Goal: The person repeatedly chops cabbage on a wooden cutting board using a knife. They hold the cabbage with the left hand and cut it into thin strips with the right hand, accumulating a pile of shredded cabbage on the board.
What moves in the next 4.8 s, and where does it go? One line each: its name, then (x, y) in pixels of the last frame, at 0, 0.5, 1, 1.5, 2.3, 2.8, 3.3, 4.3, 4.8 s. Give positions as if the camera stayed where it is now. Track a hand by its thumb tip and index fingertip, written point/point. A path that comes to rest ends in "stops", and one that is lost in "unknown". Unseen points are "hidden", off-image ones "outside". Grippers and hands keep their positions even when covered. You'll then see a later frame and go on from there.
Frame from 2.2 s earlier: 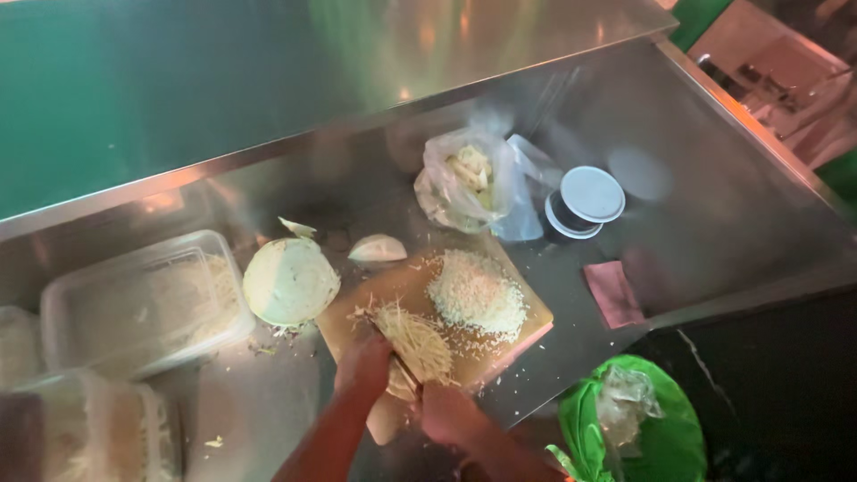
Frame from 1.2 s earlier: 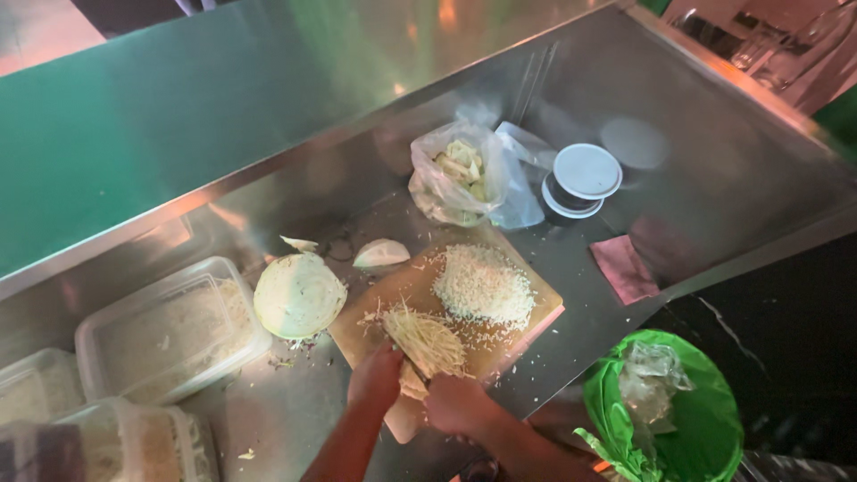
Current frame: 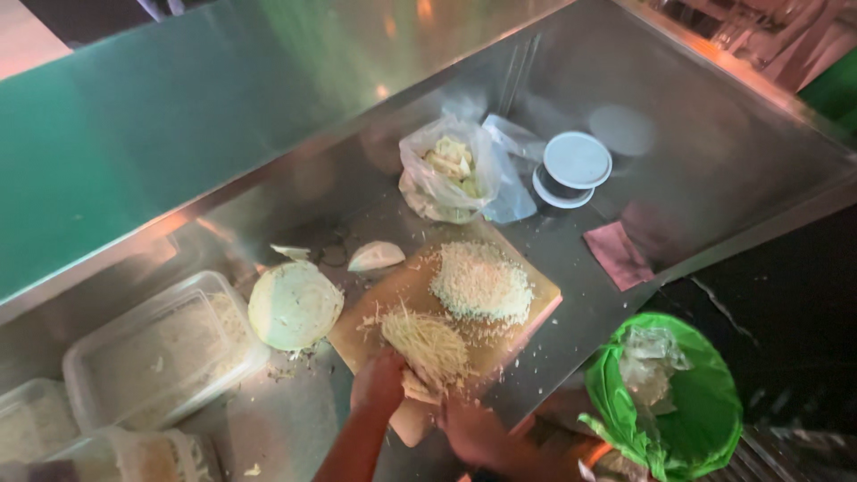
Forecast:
kitchen knife: (426, 382) (424, 388) (428, 388) (429, 384) (425, 387) (434, 401) (423, 384) (425, 386) (436, 406)
left hand: (397, 374)/(406, 368) (397, 374)/(404, 369) (405, 372)/(406, 366) (409, 375)/(413, 368) (406, 373)/(411, 369) (401, 373)/(402, 370) (405, 372)/(405, 367) (405, 386)/(412, 384) (408, 383)/(412, 380)
right hand: (429, 410)/(442, 405) (429, 413)/(439, 406) (436, 425)/(450, 418) (427, 412)/(436, 397) (430, 424)/(447, 414) (431, 417)/(448, 406) (426, 428)/(443, 418) (438, 429)/(453, 421) (434, 414)/(445, 406)

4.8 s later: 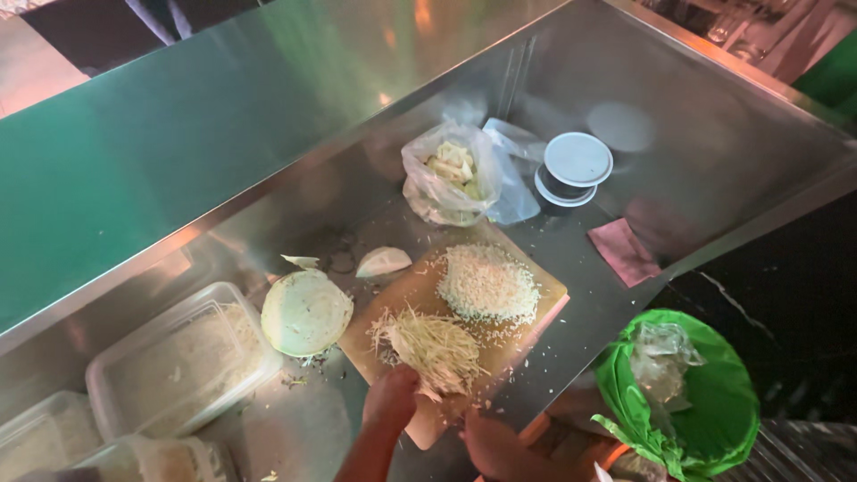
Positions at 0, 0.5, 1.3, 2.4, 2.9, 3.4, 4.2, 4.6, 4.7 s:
kitchen knife: (445, 404) (431, 390) (447, 401) (443, 395) (438, 396) (437, 388) (445, 407) (440, 409) (442, 415)
right hand: (443, 412)/(454, 404) (441, 421)/(449, 409) (452, 418)/(454, 401) (443, 419)/(459, 389) (438, 413)/(451, 399) (440, 422)/(455, 410) (449, 434)/(458, 410) (443, 423)/(445, 405) (443, 432)/(455, 404)

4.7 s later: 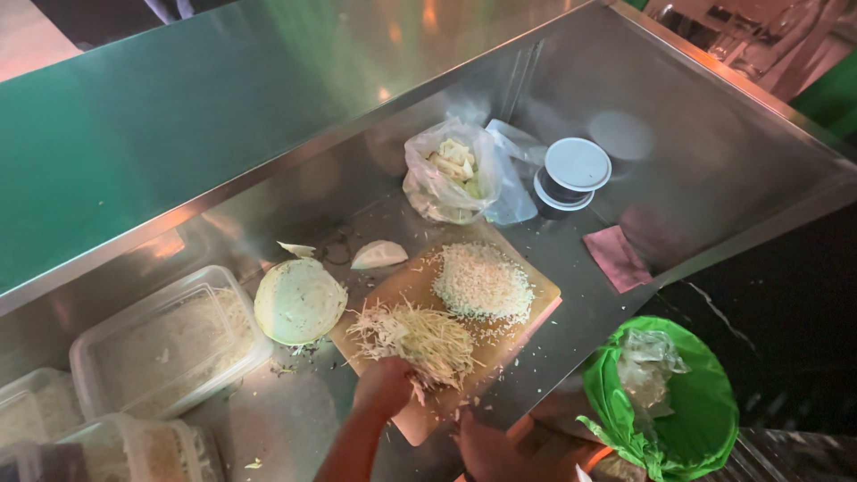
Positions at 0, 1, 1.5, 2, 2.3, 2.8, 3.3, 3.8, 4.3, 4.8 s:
kitchen knife: (437, 406) (436, 397) (433, 397) (432, 392) (433, 389) (437, 386) (445, 392) (433, 391) (434, 389) (440, 388)
left hand: (406, 377)/(413, 373) (410, 380)/(412, 374) (415, 389)/(410, 384) (418, 402)/(413, 392) (424, 409)/(416, 393) (424, 382)/(414, 380) (422, 393)/(418, 391) (416, 389)/(418, 383) (408, 387)/(409, 378) (408, 403)/(400, 391)
right hand: (438, 422)/(450, 395) (439, 415)/(451, 410) (439, 432)/(454, 422) (442, 432)/(454, 418) (450, 430)/(467, 416) (458, 423)/(473, 412) (462, 433)/(476, 417) (447, 434)/(460, 422) (455, 429)/(469, 411) (474, 433)/(484, 406)

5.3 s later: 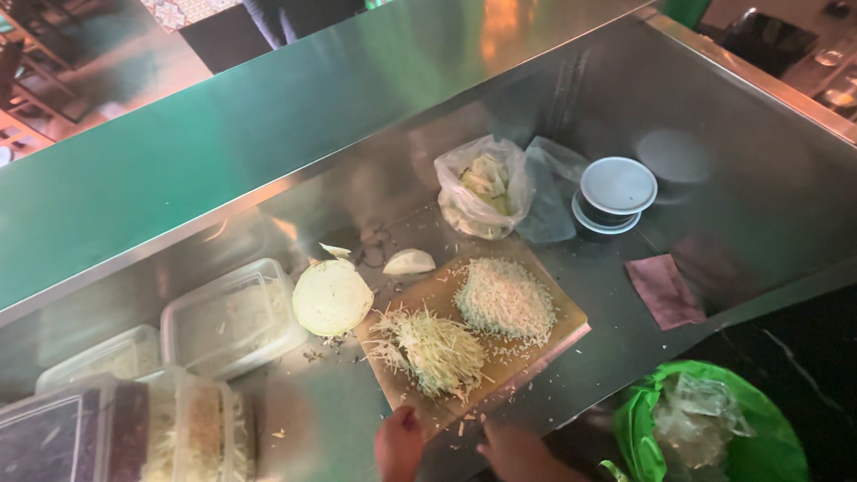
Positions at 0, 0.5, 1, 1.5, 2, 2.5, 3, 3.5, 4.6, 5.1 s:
kitchen knife: (453, 402) (448, 392) (503, 385) (581, 425) (560, 410) (547, 365) (562, 338) (545, 324) (518, 349) (539, 353)
pile of cabbage strips: (430, 351) (430, 351) (426, 349) (424, 341) (412, 351) (404, 364) (412, 366) (413, 364) (424, 369) (407, 373)
left hand: (415, 411)/(413, 400) (368, 355)/(361, 339) (391, 363)/(394, 338) (415, 386)/(453, 314) (448, 383)/(438, 329) (458, 372)/(420, 331) (505, 365)/(491, 335) (453, 372)/(458, 350) (411, 345)/(404, 329) (477, 340)/(455, 310)
right hand: (467, 446)/(480, 425) (456, 443)/(470, 419) (514, 450)/(534, 418) outside outside/(553, 468) (565, 436)/(562, 417) (591, 394)/(594, 370) (569, 377)/(570, 361) (525, 412)/(535, 371) (552, 421)/(571, 416)

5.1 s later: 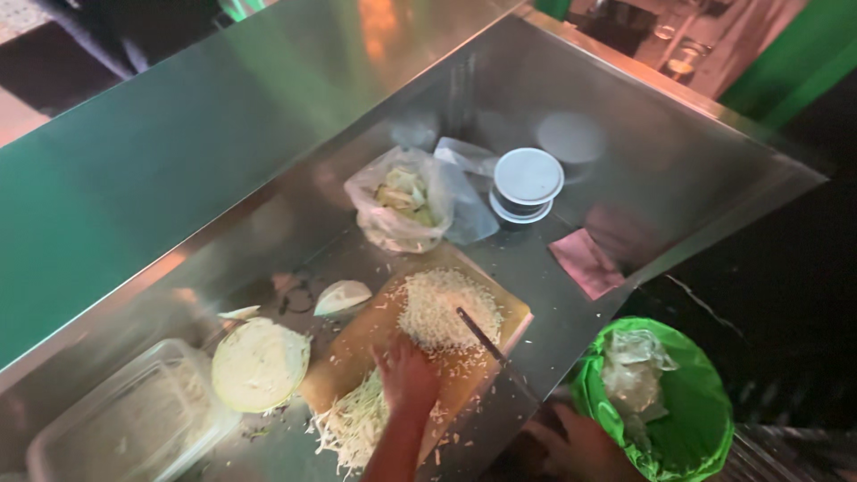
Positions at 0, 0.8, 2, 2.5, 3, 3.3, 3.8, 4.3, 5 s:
kitchen knife: (502, 359) (497, 361) (494, 359) (454, 376) (451, 405) (445, 400) (436, 395) (435, 400) (445, 403)
pile of cabbage strips: (371, 415) (387, 408) (372, 417) stops
left hand: (438, 362)/(408, 336) (463, 395)/(405, 342) (442, 391)/(391, 346) (437, 413)/(406, 359) (429, 408)/(422, 393) (428, 408)/(420, 394) (426, 406)/(419, 391) (424, 405)/(418, 392) (425, 403)/(422, 382)
right hand: (532, 426)/(547, 413) (533, 421)/(541, 398) (527, 417)/(538, 399) (480, 424)/(499, 420) (460, 417)/(463, 416) (449, 427)/(458, 421) (436, 424)/(447, 425) (439, 422)/(455, 420) (451, 421)/(466, 411)

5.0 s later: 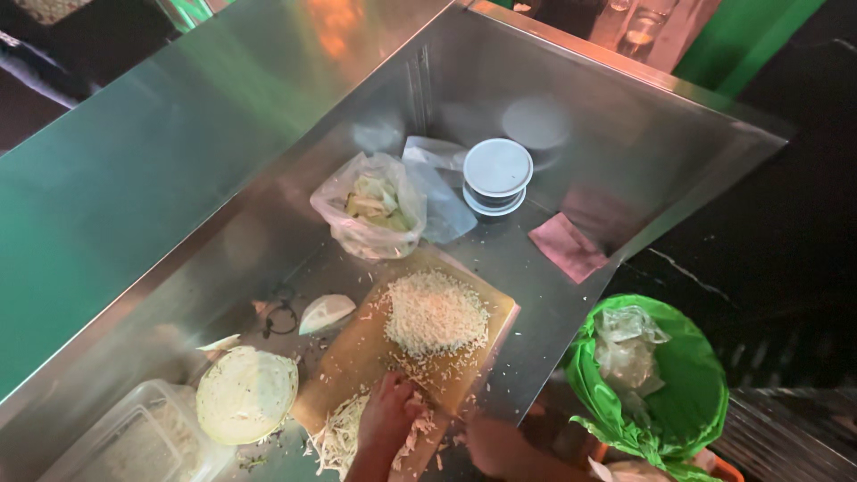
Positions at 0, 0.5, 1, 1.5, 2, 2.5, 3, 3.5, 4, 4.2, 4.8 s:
kitchen knife: (439, 406) (417, 393) (432, 383) (431, 395) (429, 411) (418, 397) (422, 408) (411, 370) (464, 351) (460, 354) (439, 374)
left hand: (420, 408)/(415, 388) (421, 412)/(408, 387) (430, 416)/(394, 368) (418, 422)/(404, 410) (412, 414)/(404, 400) (412, 409)/(406, 398) (412, 409)/(406, 393) (417, 418)/(402, 407) (415, 366)/(413, 359) (402, 348)/(404, 347) (421, 405)/(389, 360)
right hand: (447, 424)/(462, 412) (438, 440)/(448, 439) (456, 421)/(472, 410) (457, 431)/(470, 424) (436, 435)/(445, 431) (430, 429)/(439, 422) (428, 430)/(447, 418) (442, 413)/(454, 410) (490, 412)/(503, 412) (491, 421)/(505, 423) (467, 429)/(480, 425)

